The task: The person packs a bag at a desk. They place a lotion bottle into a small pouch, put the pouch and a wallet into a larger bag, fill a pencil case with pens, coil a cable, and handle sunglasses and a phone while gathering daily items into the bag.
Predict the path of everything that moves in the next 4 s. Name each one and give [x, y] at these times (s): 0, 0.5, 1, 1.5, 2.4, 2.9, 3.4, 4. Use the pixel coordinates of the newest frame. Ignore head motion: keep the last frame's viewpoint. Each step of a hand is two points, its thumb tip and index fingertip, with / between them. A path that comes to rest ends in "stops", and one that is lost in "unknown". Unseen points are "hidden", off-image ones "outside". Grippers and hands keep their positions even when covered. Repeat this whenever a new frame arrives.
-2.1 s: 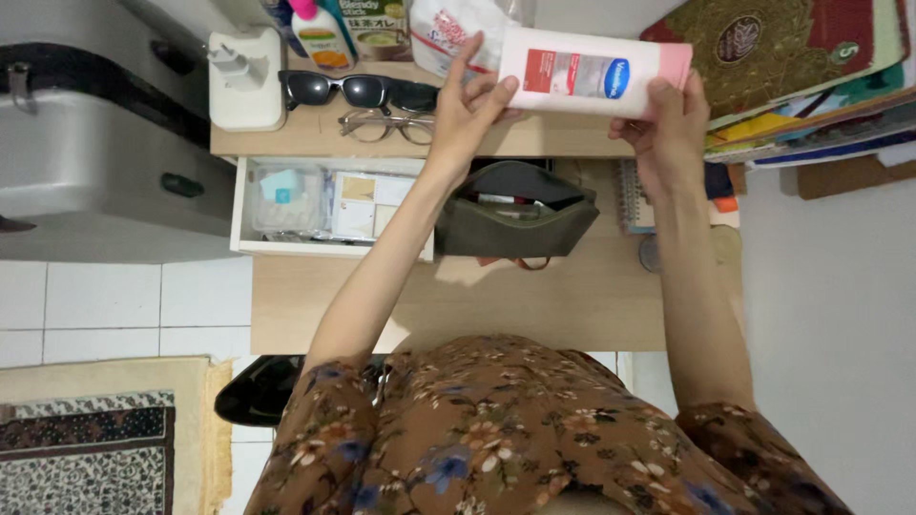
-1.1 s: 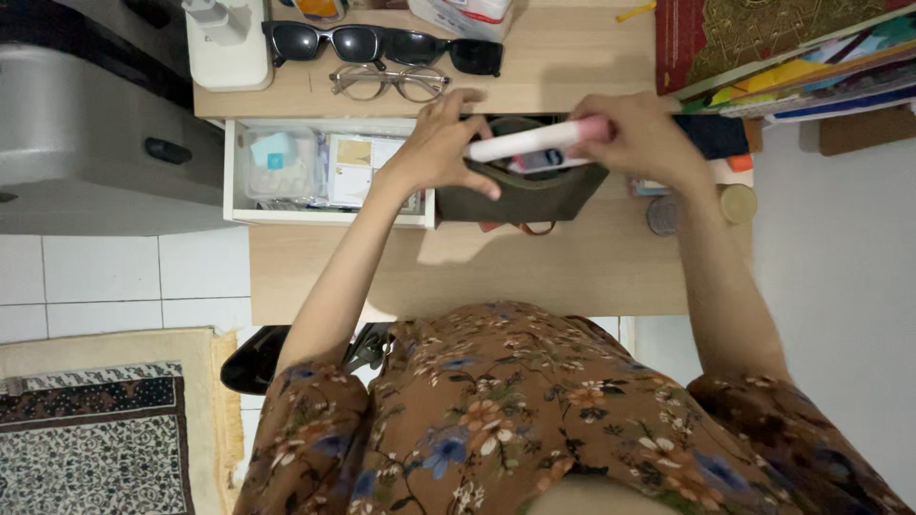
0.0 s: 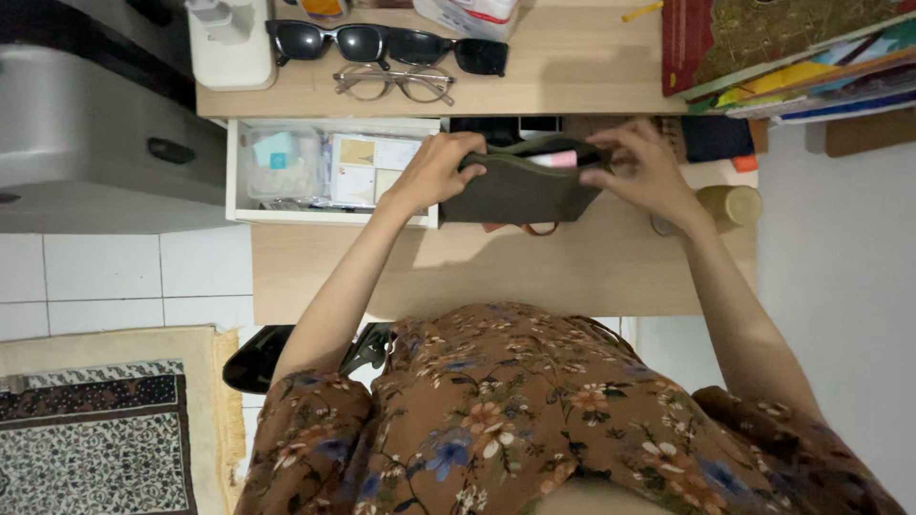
olive green zip pouch: [521, 183] [499, 181] [508, 167] [501, 163] [503, 164] [505, 159] [493, 179] [517, 197]
left hand: [483, 171]/[479, 153] [564, 148]/[558, 125] [583, 157]/[585, 112] [581, 142]/[561, 141] [574, 136]/[573, 149] [569, 144]/[564, 150] [520, 168]/[503, 174] [514, 163]/[496, 166]
right hand: [587, 180]/[592, 143] [565, 171]/[588, 148] [577, 166]/[594, 152] [577, 161]/[588, 151] [572, 155]/[585, 130] [577, 156]/[587, 142] [537, 192]/[546, 156] [573, 166]/[572, 161]

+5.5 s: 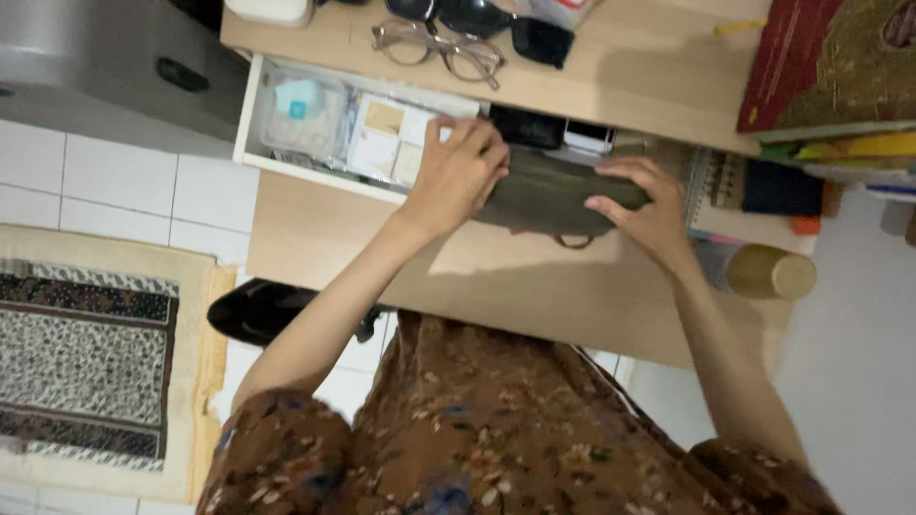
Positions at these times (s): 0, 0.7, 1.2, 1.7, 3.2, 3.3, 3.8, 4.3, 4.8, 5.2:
olive green zip pouch: [555, 195] [728, 88] [427, 104] [426, 84] [443, 233] [444, 241] stops
dark green tote bag: [286, 315] [286, 315] [286, 315] [286, 315] [428, 191] [440, 200] [432, 202] [464, 227] [458, 205] [462, 213]
pale patterned pouch: hidden hidden hidden [431, 194] [431, 194] [434, 198] [445, 213] [442, 206] [439, 199] [440, 212]
left hand: [502, 173]/[500, 165] [589, 201]/[553, 31] [438, 162]/[375, 97] [431, 217]/[372, 158] [381, 240]/[387, 231] [389, 248]/[404, 241] [412, 208]/[375, 212] [422, 259]/[429, 241] [407, 232]/[419, 223] [397, 230]/[413, 220]
right hand: [588, 203]/[602, 173] [860, 134]/[864, 122] [533, 139]/[502, 57] [485, 86]/[494, 61] [450, 242]/[431, 228] [439, 227]/[439, 219] [471, 207]/[474, 210] [430, 201]/[429, 191] [444, 172]/[456, 162] [453, 211]/[454, 196]

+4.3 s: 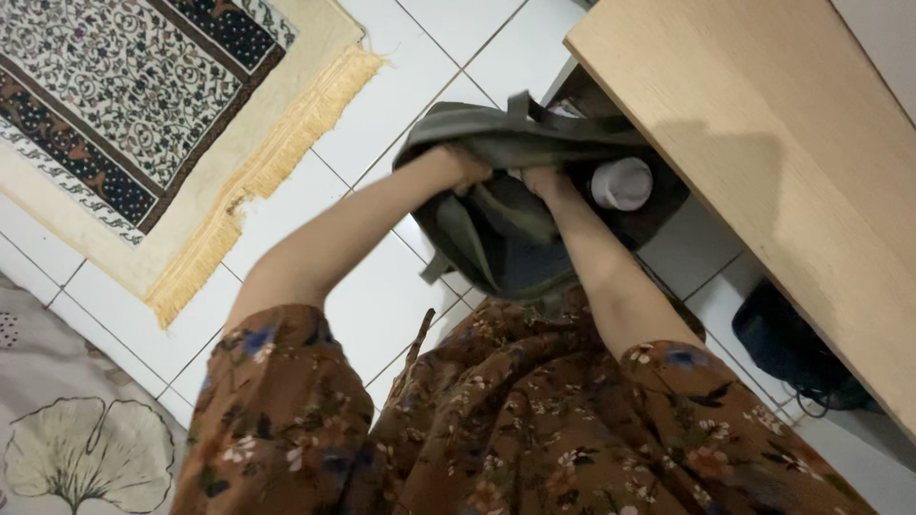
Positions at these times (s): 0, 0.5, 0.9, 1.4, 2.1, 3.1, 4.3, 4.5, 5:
dark green tote bag: [530, 197] [532, 168] [529, 177] [523, 180] [536, 153] [542, 170] [590, 168] stops
pale patterned pouch: [514, 157] [518, 150] [508, 161] [528, 150] [528, 128] [485, 146] [512, 136] [520, 133] [520, 133]
left hand: [459, 192]/[474, 178] [459, 156]/[475, 154] [451, 147]/[470, 146] [474, 159]/[487, 160] [464, 161]/[480, 165] [438, 164]/[452, 151] [834, 157]/outside [888, 130]/outside [908, 177]/outside
right hand: [506, 144]/[509, 132] [540, 126]/[557, 123] [523, 170]/[531, 154] [595, 205]/[584, 175] [521, 202]/[522, 158] [506, 167]/[509, 155] outside [906, 187]/outside outside

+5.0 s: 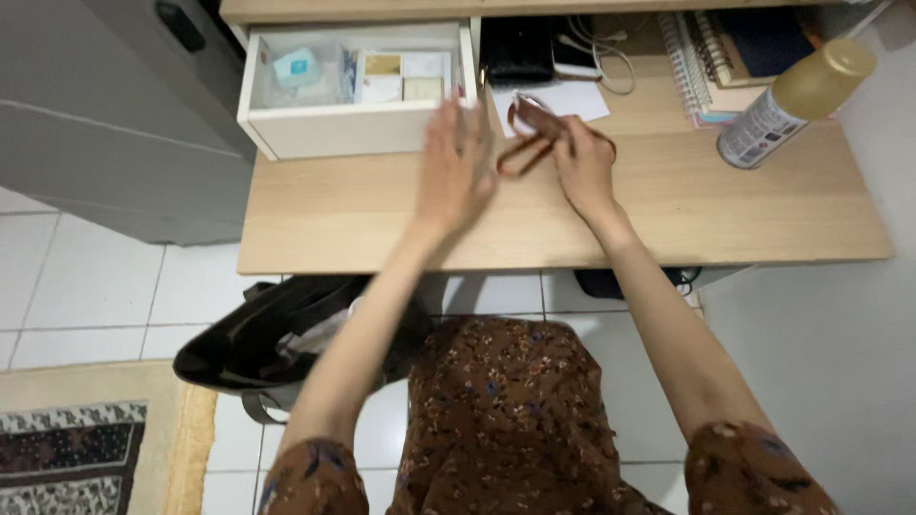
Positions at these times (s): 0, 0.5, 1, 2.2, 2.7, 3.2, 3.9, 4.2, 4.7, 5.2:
brown card holder with lanyard: [541, 120] [542, 93] [516, 165] [627, 90] [510, 150] [527, 52] [484, 123] [499, 75] [456, 77] [478, 86]
left hand: [492, 171]/[472, 100] [527, 104]/[529, 96] [511, 154]/[494, 132] [455, 63]/[450, 59] unknown
right hand: [562, 138]/[556, 125] [564, 116]/[557, 96] [494, 114]/[491, 64] [624, 79]/[623, 69] [521, 94]/[506, 29] [564, 48]/[556, 34] [547, 86]/[530, 35] [514, 107]/[501, 71] [527, 169]/[499, 75] [454, 71]/[457, 73]

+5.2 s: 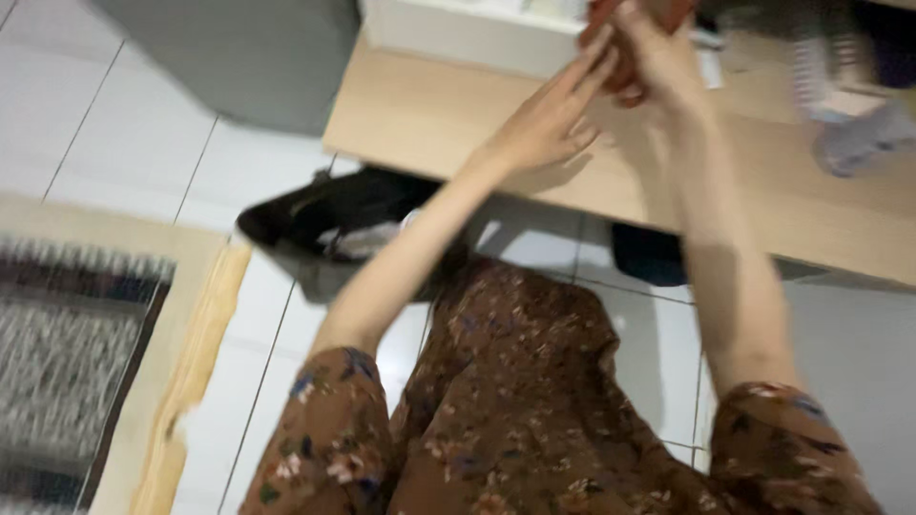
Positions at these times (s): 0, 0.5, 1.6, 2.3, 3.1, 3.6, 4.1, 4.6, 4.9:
dark green tote bag: [351, 233] [376, 221] [389, 224] [384, 211] [381, 218] [375, 225] [274, 256] stops
brown card holder with lanyard: [630, 36] [388, 169] [402, 184] [408, 211] hidden hidden hidden hidden hidden
small white spiral notepad: outside outside outside outside outside outside outside outside [439, 89]
left hand: [595, 121]/[604, 63] [389, 277]/[383, 233] [378, 257]/[403, 223] [365, 235]/[383, 217] [380, 220]/[380, 224] [378, 222]/[383, 213] [413, 214]/[386, 151] [431, 136]/[414, 80] [399, 146]/[379, 121]
right hand: [626, 8]/[618, 12] [387, 175]/[392, 163] [418, 191]/[412, 181] [413, 217]/[414, 215] [404, 215]/[403, 214] [407, 220]/[399, 206] [430, 115]/[427, 104] [457, 95]/[453, 67] [466, 149]/[460, 97]

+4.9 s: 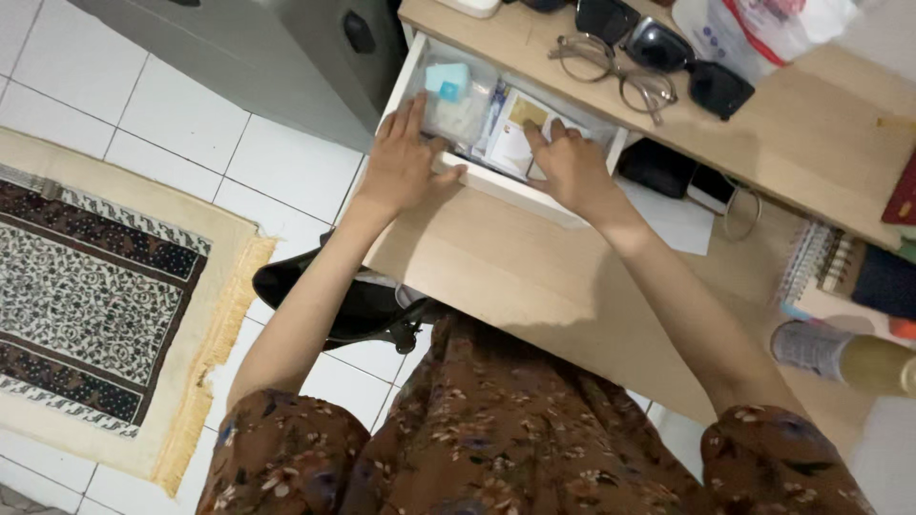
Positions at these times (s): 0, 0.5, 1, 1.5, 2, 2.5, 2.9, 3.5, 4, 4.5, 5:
small white spiral notepad: [530, 136] [599, 145] [553, 150] [537, 170] [502, 178] stops
clear plastic box with blue label: [455, 100] [487, 117] [461, 135] [453, 130] [449, 136] [444, 135] [452, 138] [456, 138] [466, 138] [391, 161] [391, 161]
mint green pen: hidden hidden hidden hidden hidden hidden hidden [488, 202] [504, 205] [520, 150] [619, 153]
left hand: [464, 172]/[446, 144] [473, 179]/[470, 165] [447, 205]/[428, 192] [438, 209]/[442, 177] [406, 179]/[435, 169] [411, 175]/[435, 170] [451, 192]/[428, 189] [484, 214]/[457, 200] [475, 212]/[462, 200] [496, 157]/[503, 138] [507, 134]/[596, 137]
right hand: [533, 182]/[534, 127] [606, 163]/[595, 135] [549, 194]/[534, 171] [505, 213]/[487, 166] [489, 206]/[488, 201] [483, 205]/[466, 200] [485, 206]/[478, 205] [498, 211]/[481, 198] [500, 209]/[501, 210] [594, 164]/[587, 162] [698, 189]/[695, 174]

